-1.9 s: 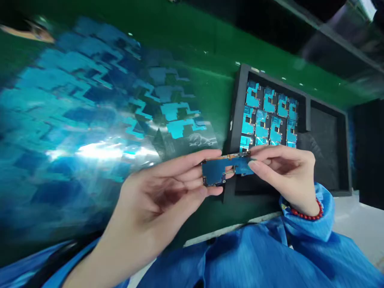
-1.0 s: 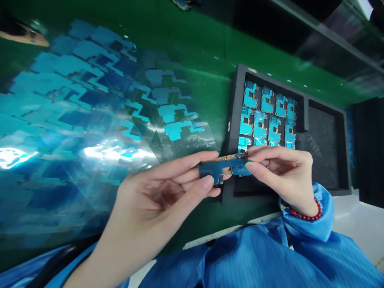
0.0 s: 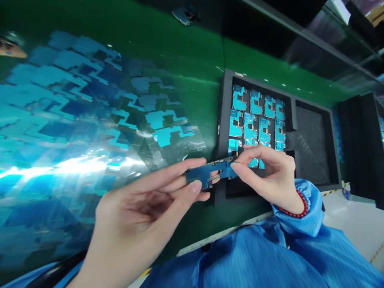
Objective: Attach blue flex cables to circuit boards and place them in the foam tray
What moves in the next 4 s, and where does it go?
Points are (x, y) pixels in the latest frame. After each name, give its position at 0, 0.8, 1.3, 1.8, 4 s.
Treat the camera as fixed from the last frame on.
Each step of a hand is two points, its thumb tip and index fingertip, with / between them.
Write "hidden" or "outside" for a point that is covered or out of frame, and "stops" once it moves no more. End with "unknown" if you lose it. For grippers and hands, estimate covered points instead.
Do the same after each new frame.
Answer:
circuit board with blue film: (211, 173) (253, 182) (239, 183) stops
left hand: (203, 183)/(199, 165) (191, 168)/(195, 145) (190, 161)/(191, 149) (170, 148)/(183, 148) (105, 147)/(125, 195)
right hand: (232, 167)/(236, 169) (266, 174)/(265, 173) (247, 181)/(249, 179) (227, 51)/(227, 54) (253, 151)/(249, 148)

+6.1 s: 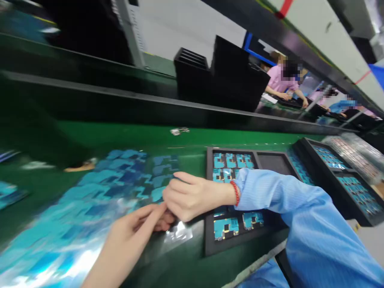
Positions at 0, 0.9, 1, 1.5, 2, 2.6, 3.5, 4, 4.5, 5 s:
phone circuit board: (179, 130) (179, 130) (179, 130) (191, 132) (191, 129) (186, 209) (196, 209) (199, 213) stops
blue flex film piece: (160, 194) (169, 132) (186, 123) (183, 124) (181, 139) (175, 189) (196, 209) (192, 211) stops
left hand: (169, 205)/(163, 225) (143, 195)/(154, 184) (149, 196)/(158, 184) (155, 209)/(162, 186) (159, 202)/(164, 189) (181, 206)/(187, 210) (181, 215)/(184, 204) (187, 230)/(192, 204) stops
right hand: (165, 201)/(174, 201) (182, 130)/(187, 136) (186, 117)/(187, 122) (195, 137)/(190, 126) (190, 132)/(190, 124) (195, 197)/(197, 181) (214, 204)/(217, 201) (211, 206)/(212, 203) stops

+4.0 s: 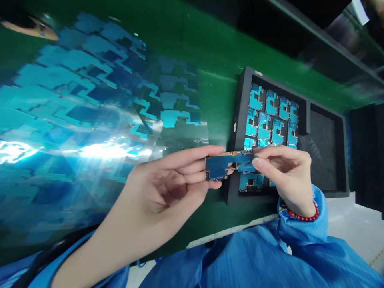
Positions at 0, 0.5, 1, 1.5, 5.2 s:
phone circuit board: (231, 164) (230, 164) (229, 163) (229, 163) (346, 134)
left hand: (216, 183)/(225, 151) (213, 183)/(226, 150) (211, 182)/(225, 149) (214, 185)/(226, 154) (203, 152)/(202, 149)
right hand: (250, 162)/(255, 159) (250, 164)/(256, 160) (249, 164)/(256, 159) (249, 163)/(254, 159) (322, 138)/(320, 130)

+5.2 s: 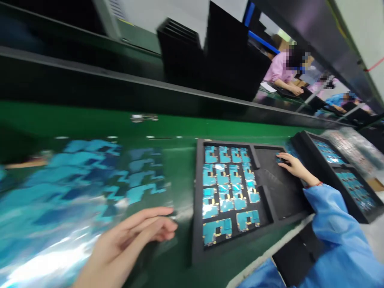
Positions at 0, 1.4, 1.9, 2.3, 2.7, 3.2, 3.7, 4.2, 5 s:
phone circuit board: (144, 118) (107, 151) (20, 251) (47, 266) (39, 285) hidden hidden (133, 239) (151, 225)
blue flex film piece: (144, 192) (144, 192) (139, 185) (133, 187) (122, 209) (150, 225) (173, 219) (191, 209) (180, 216)
left hand: (157, 219)/(162, 216) (64, 194)/(55, 178) (62, 182)/(79, 199) (108, 189)/(108, 207) (119, 191)/(110, 214) (130, 224)/(103, 257) (144, 217)/(115, 254) (151, 209)/(153, 204) (158, 241)/(162, 211)
right hand: (277, 163)/(274, 158) (129, 149)/(136, 146) (151, 191)/(144, 175) (146, 185)/(138, 181) (135, 203)/(118, 198) (135, 254)/(171, 240) (170, 220)/(181, 210) (209, 207)/(209, 209) (195, 211)/(200, 206)

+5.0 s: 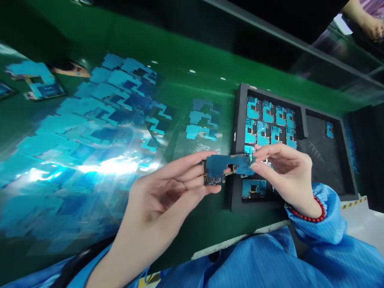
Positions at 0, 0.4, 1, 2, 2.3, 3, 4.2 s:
blue flex film piece: (229, 165) (227, 169) (227, 169) (227, 170) stops
left hand: (211, 182)/(215, 154) (216, 183)/(216, 154) (215, 186)/(217, 157) (214, 185)/(215, 159) (214, 186)/(217, 159) (216, 182)/(215, 159) (218, 178)/(213, 167)
right hand: (249, 165)/(254, 161) (247, 167)/(251, 163) (247, 167)/(251, 164) (247, 169)/(251, 164) (247, 169)/(251, 164) (247, 168)/(251, 164) (247, 170)/(252, 172)

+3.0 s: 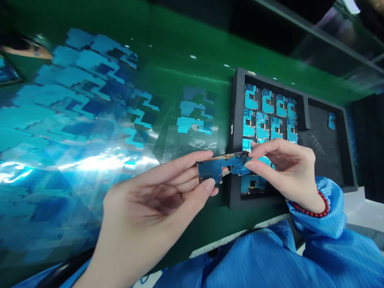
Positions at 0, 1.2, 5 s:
phone circuit board: (223, 168) (222, 169) (358, 119)
left hand: (211, 181)/(209, 155) (214, 177)/(207, 164) (209, 164)/(208, 165)
right hand: (246, 165)/(250, 160) (246, 167)/(251, 169) (327, 119)/(324, 110)

